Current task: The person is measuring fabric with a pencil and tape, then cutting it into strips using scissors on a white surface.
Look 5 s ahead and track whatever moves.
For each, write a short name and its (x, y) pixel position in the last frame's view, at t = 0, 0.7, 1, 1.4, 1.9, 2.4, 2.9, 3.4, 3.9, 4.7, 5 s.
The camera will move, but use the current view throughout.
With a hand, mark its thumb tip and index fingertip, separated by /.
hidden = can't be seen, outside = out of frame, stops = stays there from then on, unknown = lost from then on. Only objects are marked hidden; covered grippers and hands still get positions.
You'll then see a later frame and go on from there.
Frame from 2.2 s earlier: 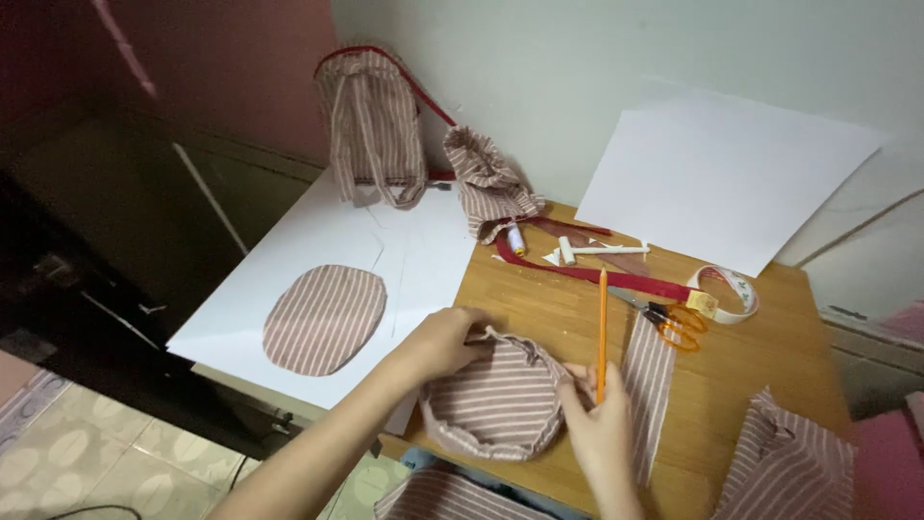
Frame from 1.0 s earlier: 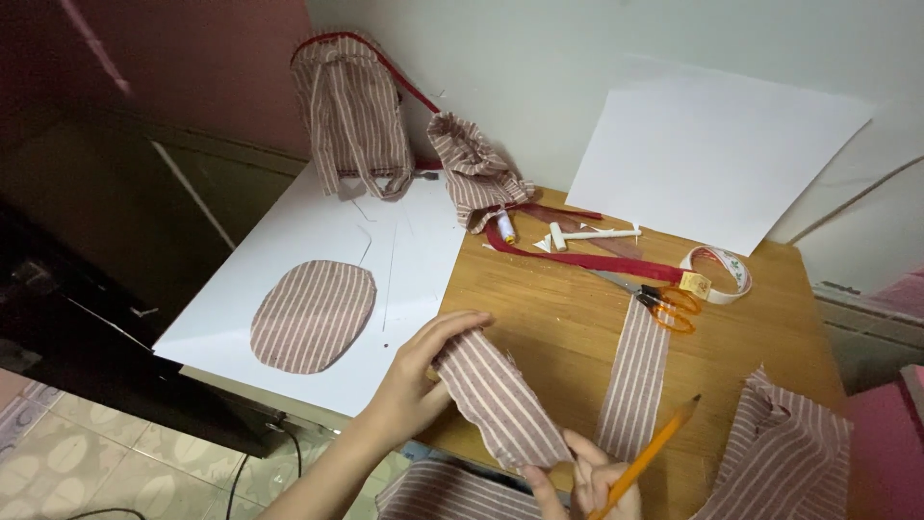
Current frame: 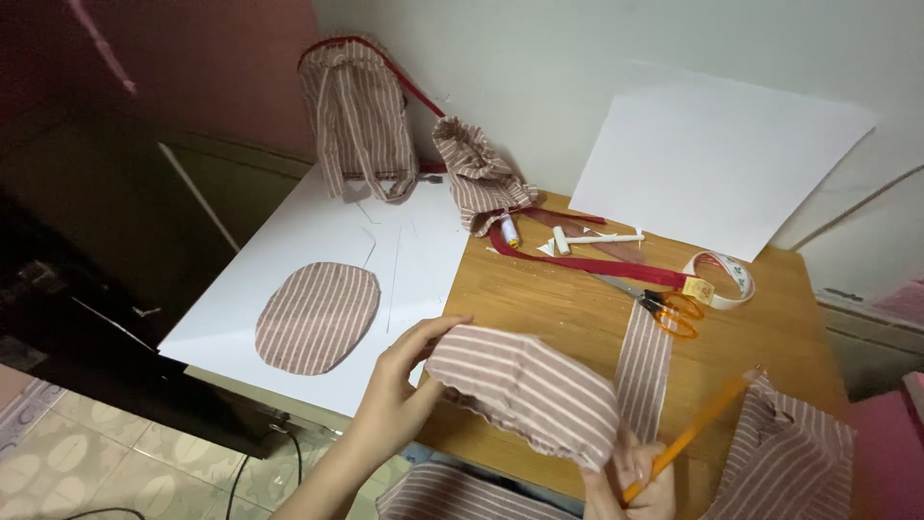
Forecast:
round striped fabric pouch: (524, 390) (514, 371) (513, 359) (533, 389) (539, 405) (545, 405) (501, 402) (484, 407) (496, 465) (510, 450) (506, 406)
orange pencil: (687, 436) (646, 317) (626, 300) (600, 311) (616, 285) (643, 292) (705, 333) (684, 353) (668, 221) (537, 245) (642, 281)
striped fabric strip with red stitching: (644, 368) (644, 368) (644, 368) (644, 368) (644, 368) (644, 368) (644, 368) (639, 377) (624, 334) (468, 340) (473, 338)
left hand: (456, 362)/(470, 321) (464, 361)/(475, 375) (449, 351)/(466, 361) (466, 410)/(460, 335) (470, 479)/(474, 382) (473, 475)/(484, 391) (455, 383)/(459, 346) (434, 378)/(443, 350) (464, 444)/(487, 400) (451, 406)/(464, 364) (436, 357)/(457, 323)
right hand: (587, 460)/(631, 483) (598, 354)/(616, 369) (594, 334)/(587, 324) (579, 355)/(581, 339) (586, 343)/(589, 328) (601, 345)/(604, 332) (631, 366)/(655, 377) (634, 411)/(664, 412) (682, 310)/(678, 293) (611, 328)/(589, 328) (636, 365)/(650, 340)

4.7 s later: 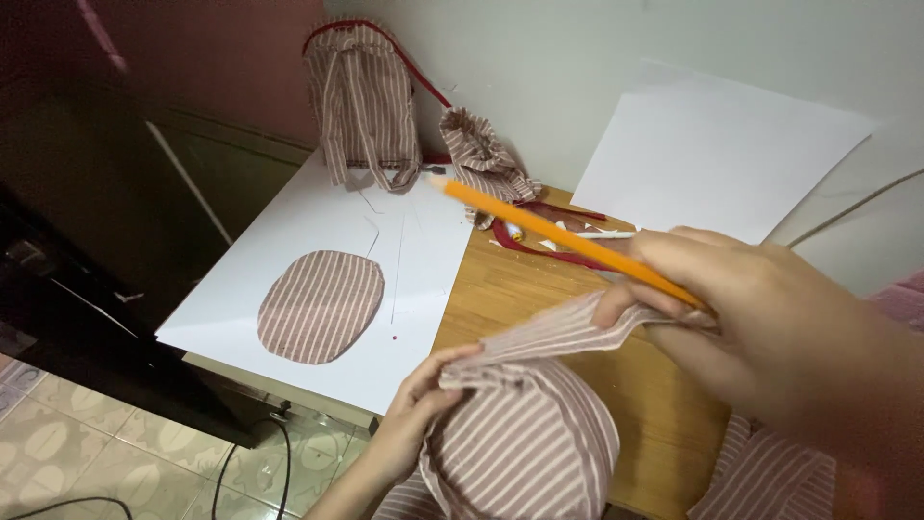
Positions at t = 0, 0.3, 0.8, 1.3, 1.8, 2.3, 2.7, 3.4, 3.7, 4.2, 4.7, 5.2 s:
round striped fabric pouch: (520, 441) (518, 398) (510, 399) (528, 388) (543, 379) (552, 393) (550, 387) (555, 391) (553, 388) (550, 389) (493, 393) (472, 342)
orange pencil: (566, 240) (664, 277) (686, 362) (748, 331) (711, 349) (700, 351) (725, 356) (730, 362) (764, 372) (760, 378) (832, 337) (854, 221)
striped fabric strip with red stitching: (563, 331) (567, 327) (609, 373) (628, 363) (573, 345) (575, 351) (567, 329) (553, 322) (633, 337) (643, 349) (637, 347) (675, 293)
left hand: (462, 397)/(474, 356) (450, 349)/(469, 315) (455, 338)/(480, 338) (461, 338)/(475, 304) (513, 375)/(496, 302) (492, 366)/(508, 312) (470, 357)/(484, 305) (478, 354)/(476, 298) (470, 351)/(477, 308) (489, 368)/(485, 313) (463, 358)/(455, 314) (428, 318)/(419, 289)
right hand: (639, 323)/(615, 323) (657, 359)/(670, 335) (660, 435)/(626, 378) (676, 401)/(679, 392) (618, 390)/(659, 404) (619, 382)/(655, 396) (643, 384)/(672, 411) (643, 391)/(671, 418) (659, 402)/(698, 441) (651, 391)/(693, 432) (717, 354)/(756, 407) (728, 257)/(795, 299)

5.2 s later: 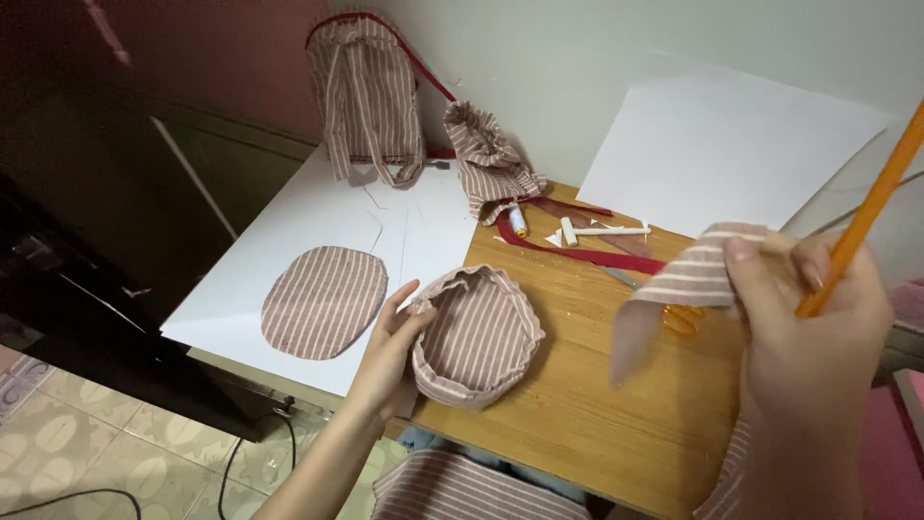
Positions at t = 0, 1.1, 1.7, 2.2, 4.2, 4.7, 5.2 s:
round striped fabric pouch: (475, 335) (455, 315) (450, 288) (450, 293) stops
orange pencil: (871, 209) (746, 299) (782, 150) (660, 312) (650, 418) (563, 426) (635, 397)
striped fabric strip with red stitching: (686, 277) (609, 350) (616, 262) (568, 408) (592, 401) stops
striped fabric strip: hidden hidden hidden hidden (604, 507) (538, 494) (570, 492)
left hand: (431, 310)/(423, 281) (408, 295)/(406, 270) (410, 270)/(395, 242) (417, 279)/(406, 248) outside unknown
right hand: (738, 248)/(807, 290) (690, 349)/(733, 368) (677, 252)/(750, 277) (640, 378)/(648, 363) (646, 487)/(610, 469) (583, 493)/(571, 502) unknown

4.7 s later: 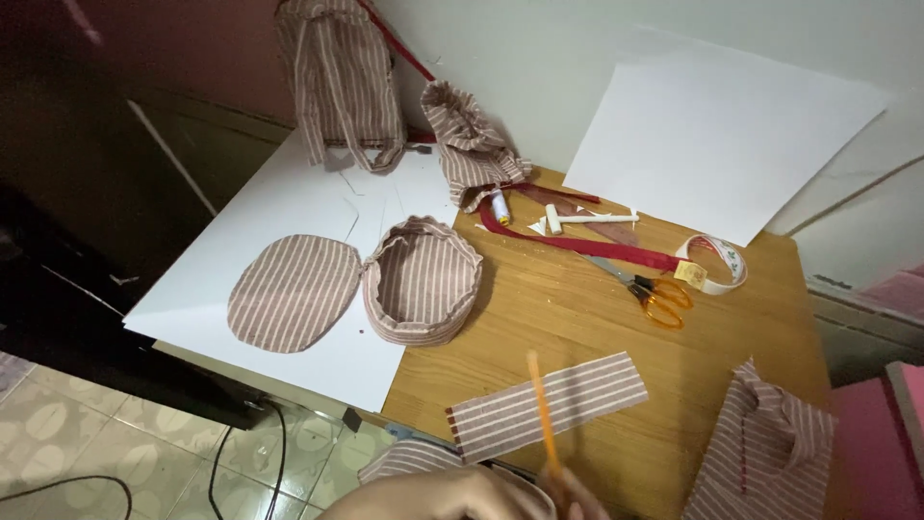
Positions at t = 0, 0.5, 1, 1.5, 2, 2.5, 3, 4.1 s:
orange pencil: (544, 416) (616, 388) (722, 346) (691, 320) (670, 324) (672, 327) (644, 328) (586, 345)
striped fabric strip with red stitching: (549, 406) (549, 406) (549, 406) hidden hidden hidden hidden (504, 432)
striped fabric strip: (517, 484) (533, 489) (545, 419) (555, 407) (545, 410) (542, 412) (551, 413) hidden

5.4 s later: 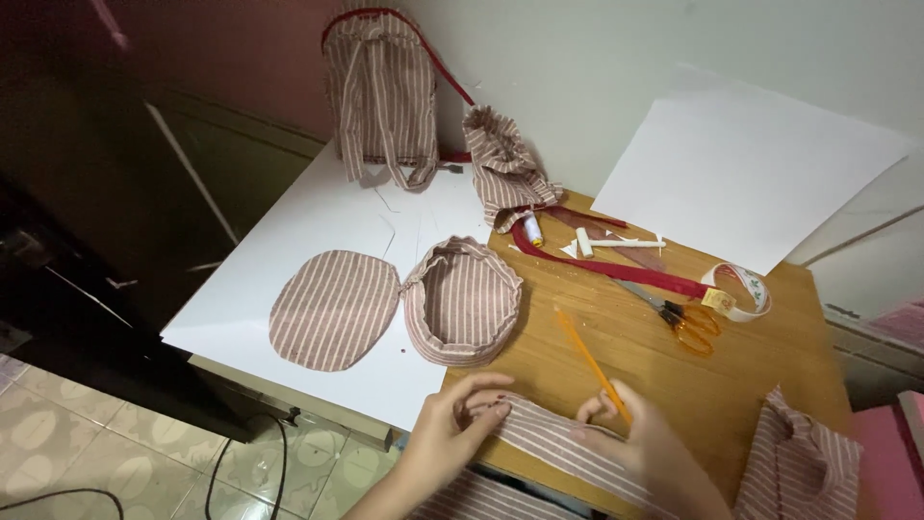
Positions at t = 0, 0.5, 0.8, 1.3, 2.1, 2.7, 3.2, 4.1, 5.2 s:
orange pencil: (595, 367) (632, 366) (631, 251) (570, 175) (504, 194) (372, 266) (723, 328) (657, 332) (633, 310)
striped fabric strip with red stitching: (566, 445) (566, 425) (523, 288) (473, 235) (406, 248) (346, 285) (537, 402) (598, 445) (624, 492)
oval striped fabric piece: (333, 311) (333, 311) (333, 311) (333, 311) (333, 311) (333, 311) (333, 311) (289, 295) (617, 425)
left hand: (508, 411)/(513, 382) (479, 383)/(486, 356) (443, 246)/(455, 221) (399, 225)/(405, 209) (322, 209)/(320, 196) (310, 237)/(319, 231) (403, 368)/(412, 374) (247, 260)/(250, 257) (565, 429)/(555, 368)
right hand: (570, 434)/(579, 423) (622, 445)/(645, 428) (595, 329)/(612, 314) (549, 253)/(571, 240) (478, 278)/(502, 260) (369, 334)/(385, 338) (624, 388)/(648, 381) (679, 366)/(684, 370) unknown

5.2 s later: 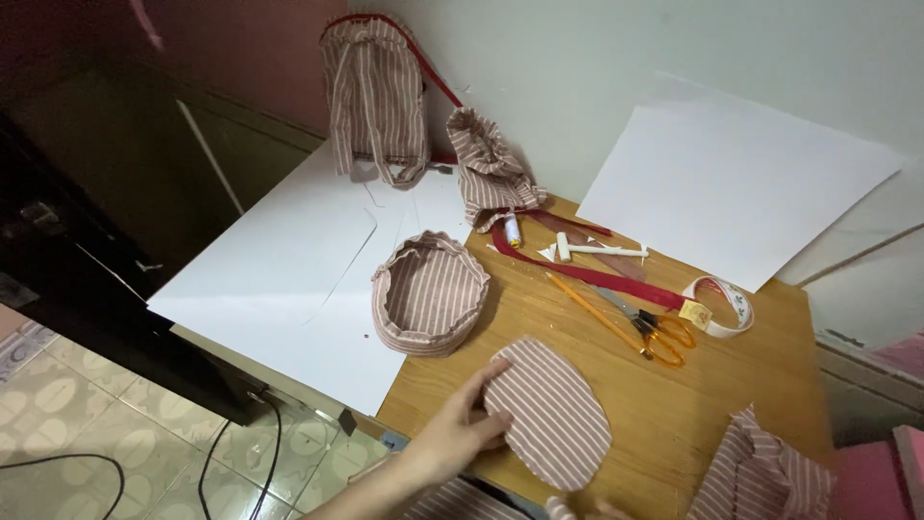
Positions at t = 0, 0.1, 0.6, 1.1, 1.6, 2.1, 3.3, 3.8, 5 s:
striped fabric strip with red stitching: (598, 505) (601, 509) (579, 431) (603, 405) (605, 368) (613, 386) (610, 383) (606, 379) (592, 378)
oval striped fabric piece: (549, 413) (558, 418) (594, 452) (594, 452) (594, 452) (594, 452) (594, 452) (594, 452) (584, 420)
left hand: (509, 418)/(510, 361) (523, 437)/(523, 374) (574, 472)/(548, 359) (588, 420)/(575, 328) (538, 351)/(545, 337) (530, 352)/(538, 343) (523, 354)/(533, 341) (527, 354)/(533, 331) (545, 485)/(545, 438)

